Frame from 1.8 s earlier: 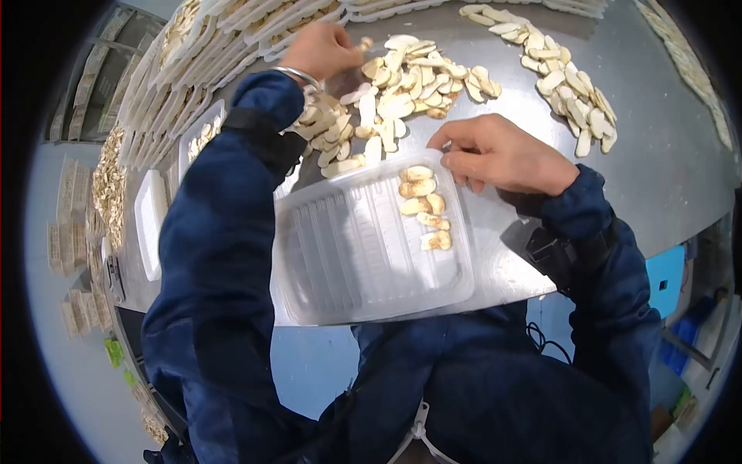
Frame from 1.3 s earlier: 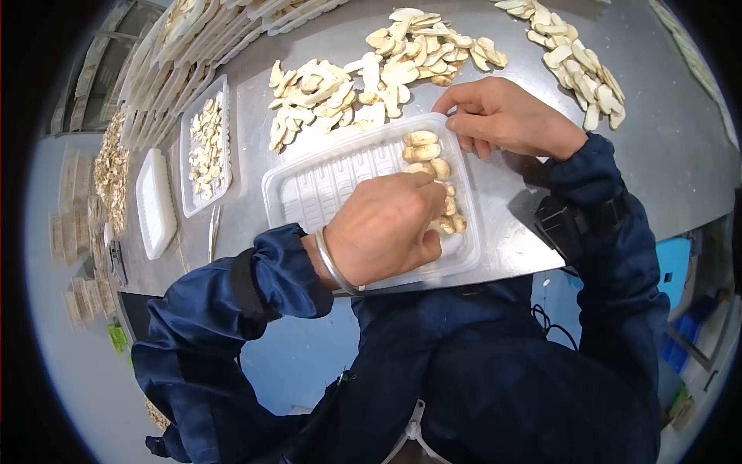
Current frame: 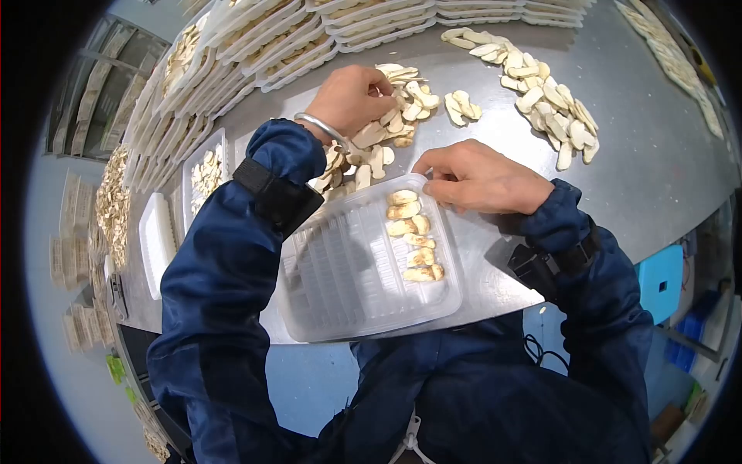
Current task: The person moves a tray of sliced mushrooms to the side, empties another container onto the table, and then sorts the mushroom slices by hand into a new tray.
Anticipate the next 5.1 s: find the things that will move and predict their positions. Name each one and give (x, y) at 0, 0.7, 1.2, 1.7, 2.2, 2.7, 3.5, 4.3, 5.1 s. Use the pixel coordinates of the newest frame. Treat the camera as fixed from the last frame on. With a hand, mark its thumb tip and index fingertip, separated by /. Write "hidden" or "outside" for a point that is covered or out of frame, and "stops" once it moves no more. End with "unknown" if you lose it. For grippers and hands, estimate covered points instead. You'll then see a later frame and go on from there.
small cream mushroom slice: hidden hidden (401, 231) (424, 293) (431, 288) (420, 291) stops
left hand: (393, 104)/(382, 99) (397, 92)/(389, 84) (398, 245)/(402, 231) (409, 291)/(407, 287) (413, 291)/(406, 291) (377, 229)/(376, 222) (343, 102)/(346, 91) (410, 134)/(405, 121) (331, 197)/(331, 195)

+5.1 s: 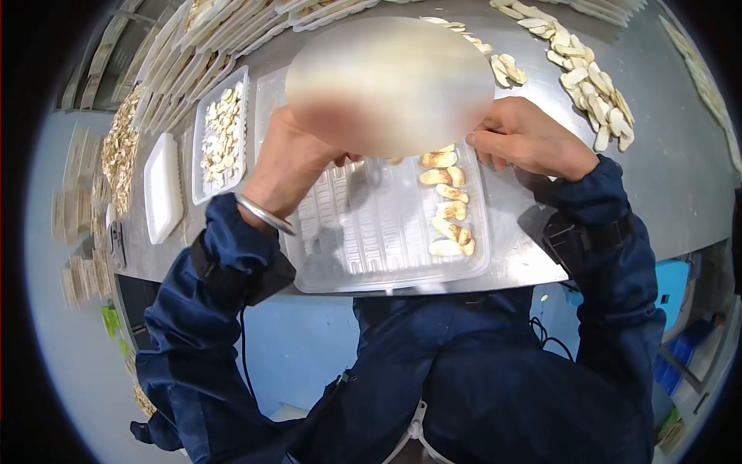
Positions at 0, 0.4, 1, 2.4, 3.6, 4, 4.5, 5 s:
short white mushroom slice: hidden hidden (350, 93) (405, 169) stops
long white mushroom slice: hidden hidden hidden hidden hidden (330, 83) (320, 80) (407, 192)
left hand: (369, 129)/(368, 128) (383, 156)/(377, 158) (332, 111)/(331, 107) (392, 169)/(393, 161) (306, 94)/(311, 82) (328, 90)/(332, 73) (301, 83)/(303, 86) (387, 196)/(385, 200)

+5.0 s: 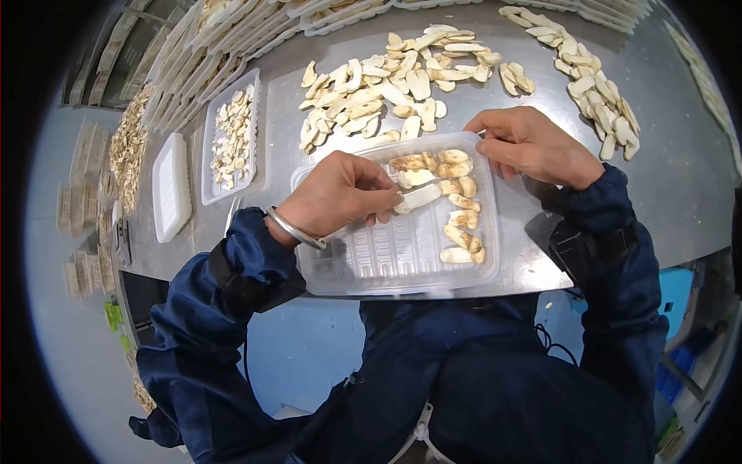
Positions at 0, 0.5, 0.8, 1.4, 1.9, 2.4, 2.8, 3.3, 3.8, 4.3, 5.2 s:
long tan-capped mushroom slice: hidden hidden hidden hidden (448, 61) (449, 200) (460, 202) (434, 209) (407, 217) (415, 220) (426, 213)
left hand: (398, 201)/(395, 206) (389, 195)/(383, 205) (381, 179)/(371, 185) (431, 74)/(431, 68) (437, 80)/(437, 68) (377, 182)/(383, 172) (439, 221)/(471, 208) (437, 208)/(452, 199) (394, 219)/(398, 206) (392, 230)/(396, 221) (415, 230)/(414, 214)

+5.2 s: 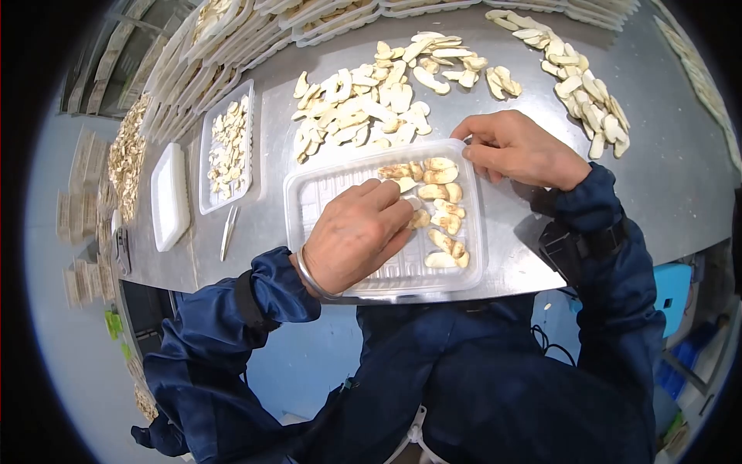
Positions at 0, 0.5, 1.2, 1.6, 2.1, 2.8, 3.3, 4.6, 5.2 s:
left hand: (404, 235)/(403, 219) (366, 79)/(375, 72) (429, 71)/(434, 60) (435, 71)/(434, 62) (427, 72)/(423, 63) (407, 240)/(416, 231) (316, 103)/(320, 98) (396, 84)/(381, 77) (374, 195)/(379, 190)

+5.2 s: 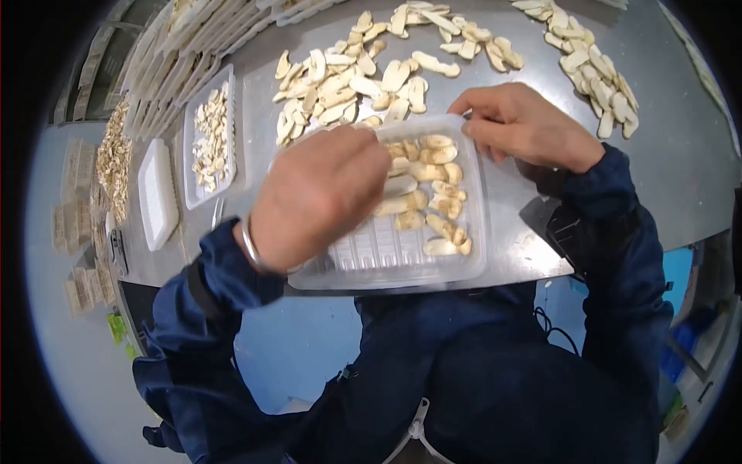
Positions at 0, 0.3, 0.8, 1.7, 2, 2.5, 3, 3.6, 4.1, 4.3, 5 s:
large clear plastic tray: (385, 205) (377, 208) (377, 209) (380, 207) (379, 208) (379, 208) (387, 205) (375, 210) (373, 216) (372, 215) (369, 211)
tiny tan mushroom slice: hidden hidden hidden hidden (404, 233) (415, 260) stops
small brown-tipped mushroom slice: hidden hidden hidden hidden hidden hidden hidden (293, 113) (288, 176) (291, 174) (302, 180)
left hand: (363, 181)/(368, 175) (379, 252)/(380, 245) (391, 261)/(385, 239) (384, 42)/(372, 36) (399, 241)/(407, 228) (398, 237)/(401, 210) (416, 69)/(395, 57) (275, 122)/(281, 106) (279, 192)/(283, 176) (282, 187)/(284, 172) (288, 199)/(285, 151)

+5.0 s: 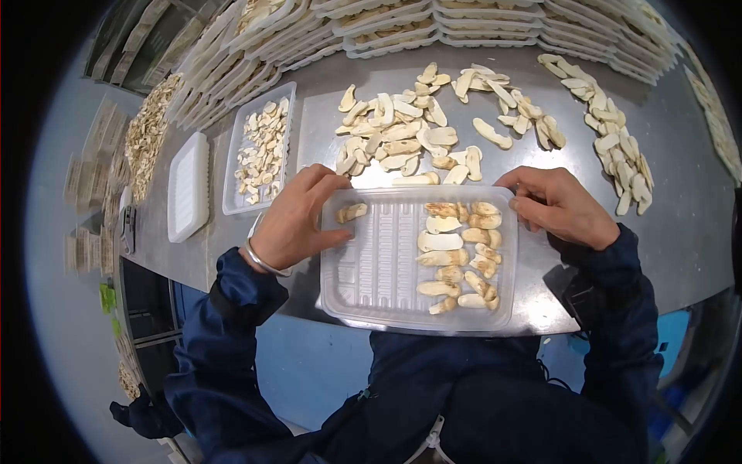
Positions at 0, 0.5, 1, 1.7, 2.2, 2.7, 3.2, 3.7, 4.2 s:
large clear plastic tray: (419, 259) (428, 258) (440, 257) (434, 258) (425, 259) (428, 258) (429, 261) stops
narrow cream mushroom slice: hidden hidden hidden (420, 163) (369, 232) (377, 230) (371, 234) stops
pale mushroom slice: hidden hidden hidden hidden hidden hidden hidden (401, 149) (370, 252)
left hand: (341, 232)/(348, 187) (346, 233)/(351, 197) (473, 95)/(489, 82) (394, 167)/(398, 164) (348, 233)/(349, 224) (360, 241)/(371, 225) (358, 156)/(357, 144) (387, 140)/(393, 131) (356, 255)/(365, 242)

